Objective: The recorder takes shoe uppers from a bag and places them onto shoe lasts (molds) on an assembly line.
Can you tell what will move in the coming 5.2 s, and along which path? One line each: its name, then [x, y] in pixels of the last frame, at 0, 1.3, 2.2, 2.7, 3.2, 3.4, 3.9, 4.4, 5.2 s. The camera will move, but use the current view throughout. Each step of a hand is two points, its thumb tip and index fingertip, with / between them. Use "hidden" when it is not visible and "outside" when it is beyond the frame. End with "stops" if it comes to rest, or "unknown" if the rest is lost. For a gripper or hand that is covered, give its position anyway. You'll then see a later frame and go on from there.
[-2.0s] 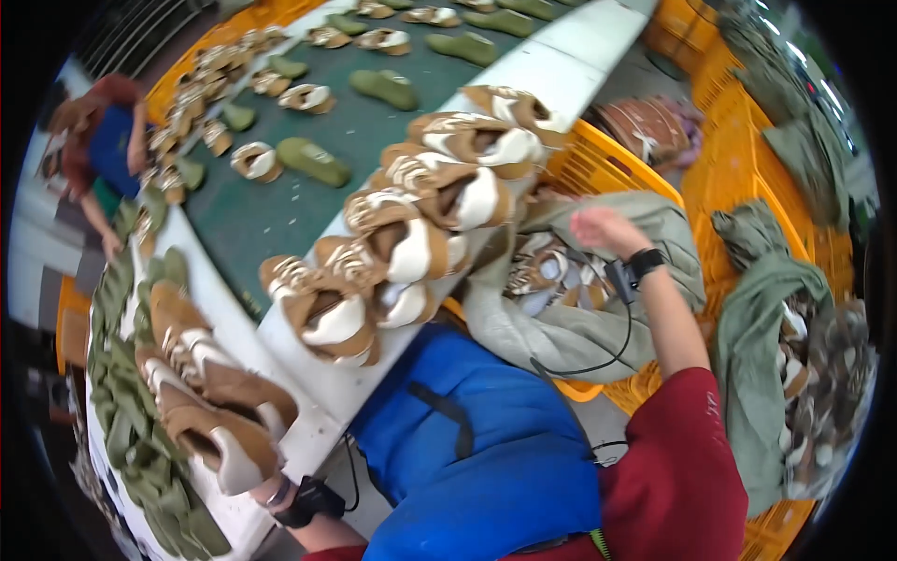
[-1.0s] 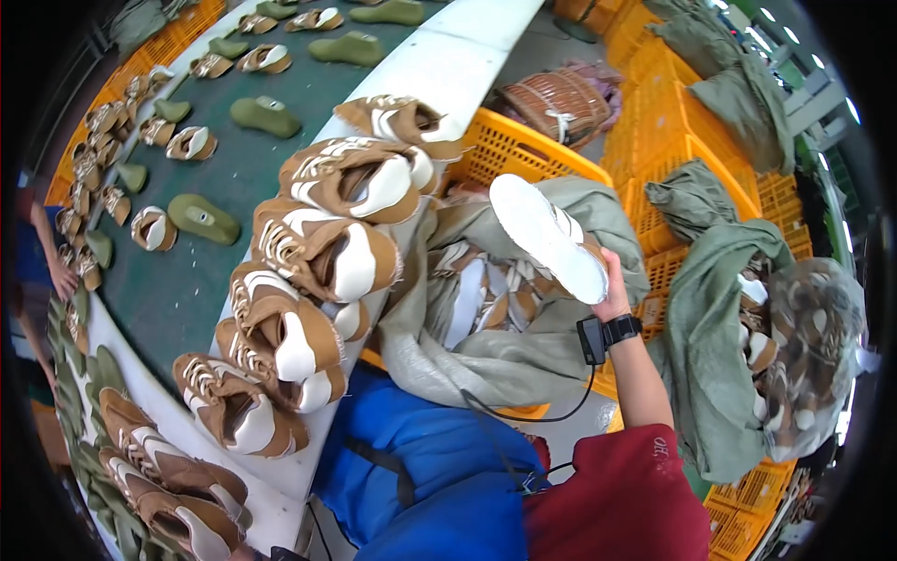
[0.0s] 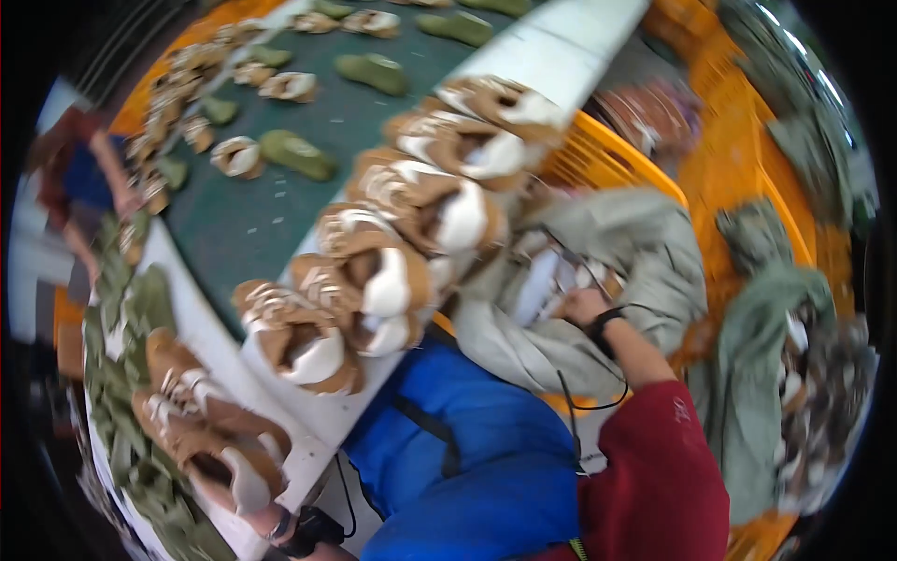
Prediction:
bunch of brown and white shoe uppers: [210, 425] [205, 412] [201, 448] [39, 360] [88, 417] hidden hidden [114, 292] [104, 314]
brown and white shoe upper: [577, 285] [660, 179] [129, 419] hidden [68, 413] hidden hidden [107, 279] hidden
left hand: [213, 452]/[189, 444] [203, 456]/[188, 424] [196, 453]/[184, 436] [56, 388]/[50, 378] [95, 443]/[94, 431] unknown
right hand: [574, 300]/[573, 302] [694, 222]/[670, 200] [166, 453]/[157, 454] [315, 59]/[271, 45] [546, 57]/[542, 55] [510, 47]/[505, 49] [561, 63]/[555, 61] [622, 105]/[617, 100] [245, 458]/[225, 431]

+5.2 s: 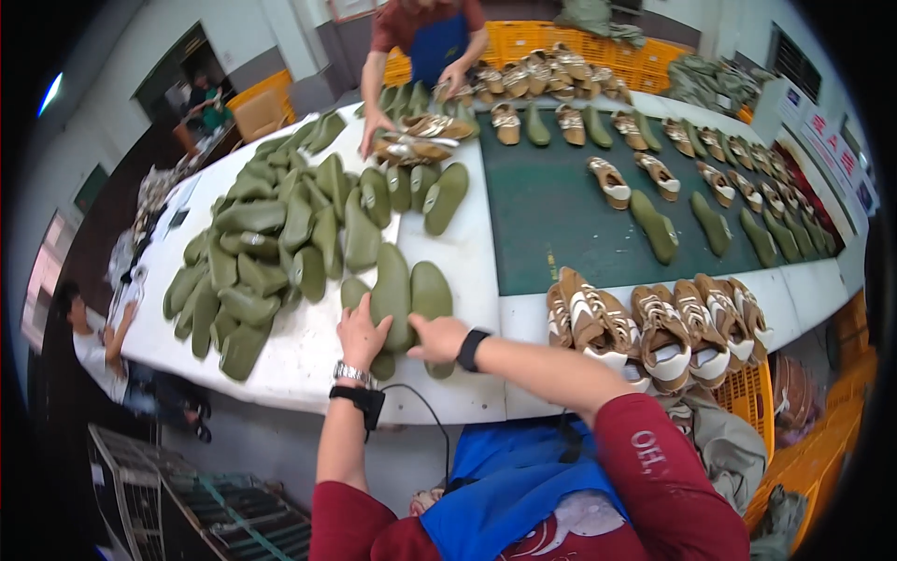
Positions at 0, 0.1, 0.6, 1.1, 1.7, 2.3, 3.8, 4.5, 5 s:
green shoe last: [432, 309] [434, 309] [480, 274] [591, 230] [583, 230] [612, 230] stops
green shoe last: [391, 295] [394, 298] [417, 289] [430, 283] [423, 291] stops
brown and white shoe upper: [589, 316] [589, 316] [589, 316] [589, 316] [589, 316] [603, 290] [555, 181] stops
left hand: [386, 323]/[368, 295] [393, 320]/[372, 293] [426, 314]/[402, 280] [437, 315]/[415, 283] [425, 319]/[404, 287] [426, 314]/[405, 282] [408, 304]/[394, 273] [398, 290]/[388, 260] [479, 312]/[480, 282]
right hand: [412, 352]/[415, 320] [418, 350]/[417, 323] [495, 255]/[498, 255] [600, 239]/[596, 226] [593, 257]/[586, 247] [631, 316]/[623, 305] [795, 399]/[784, 396] [652, 473]/[687, 471] [657, 483]/[672, 481]

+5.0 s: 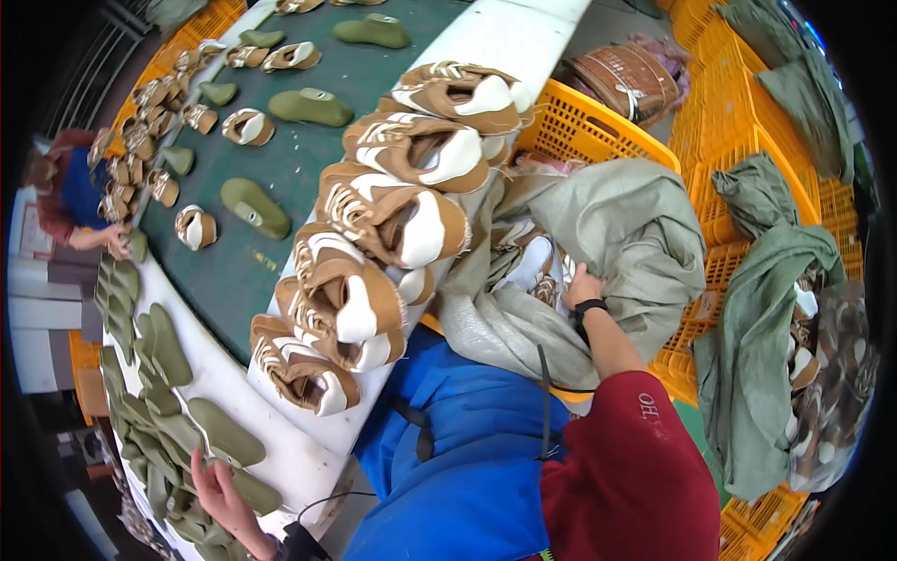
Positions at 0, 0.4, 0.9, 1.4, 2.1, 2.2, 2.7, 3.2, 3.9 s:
brown and white shoe upper: hidden hidden hidden hidden [168, 416] [177, 434] [216, 460] [232, 453] [114, 388]
brown and white shoe upper: hidden hidden hidden hidden [271, 432] [241, 435] [194, 397] [208, 438] [89, 391]
left hand: [217, 465]/[196, 448] [281, 439]/[253, 418] [333, 429]/[310, 404] [339, 431]/[314, 405] [217, 460]/[182, 416] [211, 465]/[178, 433] [237, 481]/[215, 464] [265, 481]/[221, 458] [108, 418]/[126, 411]
right hand: [569, 291]/[581, 273] [572, 293]/[584, 276] [593, 268]/[594, 260] [574, 203]/[558, 198] [281, 458]/[259, 408] [269, 459]/[234, 424] [244, 411]/[231, 371] [305, 499]/[294, 503] [508, 214]/[494, 187]

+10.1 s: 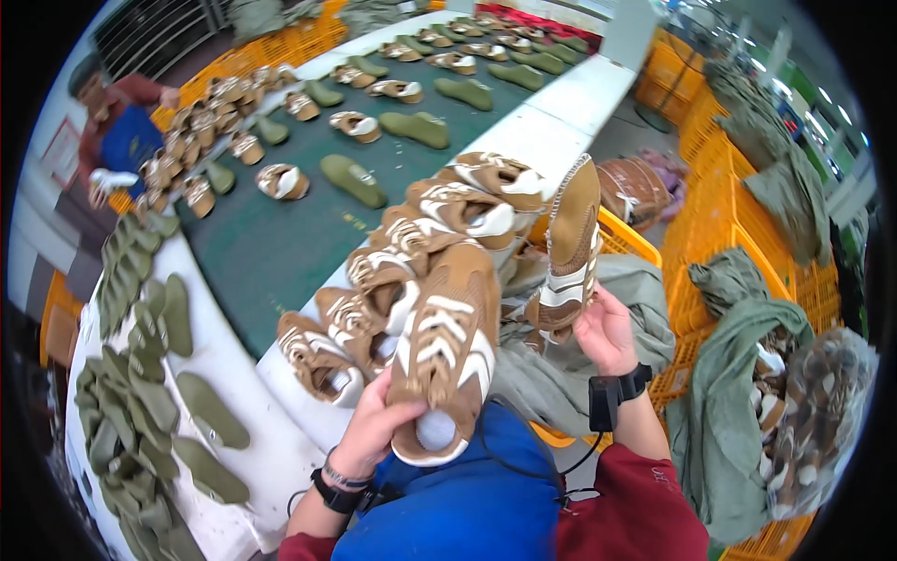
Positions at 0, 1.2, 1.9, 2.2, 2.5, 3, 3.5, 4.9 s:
brown and white shoe upper: [446, 351] [218, 379] [195, 372] [193, 367] [238, 425] [270, 421] stops
brown and white shoe upper: [569, 252] [246, 360] [136, 412] [135, 405] [251, 406] [289, 378] stops
brown and white shoe upper: hidden hidden [526, 343] [528, 352] [538, 349] [546, 304] [502, 348] [420, 342]
left hand: [424, 408]/[420, 358] [193, 386]/[207, 370] [190, 417]/[190, 413] [192, 414]/[191, 412] [222, 427]/[225, 424] [206, 400]/[188, 375] [459, 404]/[461, 384] [383, 404]/[390, 364]
right hand: [594, 285]/[583, 268] [538, 345]/[541, 350] [505, 370]/[509, 351] [522, 370]/[535, 351] [529, 368]/[532, 360] [583, 312]/[583, 309] [533, 312]/[524, 313] [592, 260]/[563, 250]

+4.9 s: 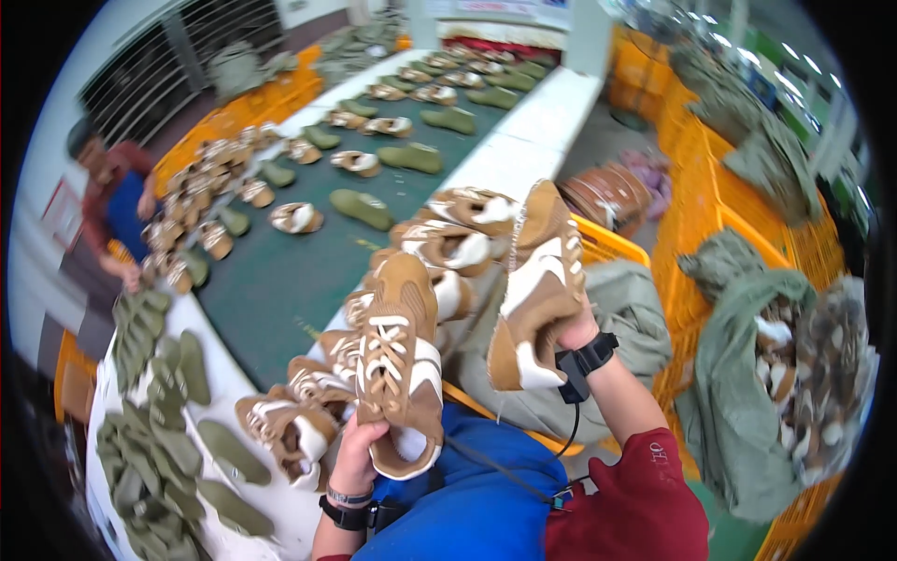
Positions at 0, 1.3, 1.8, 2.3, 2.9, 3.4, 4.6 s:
green shoe last: [233, 452] [233, 452] [233, 452] [233, 452] [233, 452] [220, 448] [275, 268]
brown and white shoe upper: [398, 362] [162, 440] [142, 369] [120, 346] stops
brown and white shoe upper: [537, 288] [299, 349] [333, 369] stops
left hand: [384, 425]/[389, 390] [211, 463]/[211, 442] [133, 373]/[147, 364] [193, 453]/[186, 438] [242, 493]/[224, 490] [240, 507]/[229, 503] [240, 511]/[229, 508]
right hand: [565, 272]/[536, 268] [346, 379]/[332, 370] [386, 407]/[360, 401] [377, 402]/[340, 378] [211, 437]/[204, 427] [218, 449]/[218, 447] [304, 293]/[307, 291]

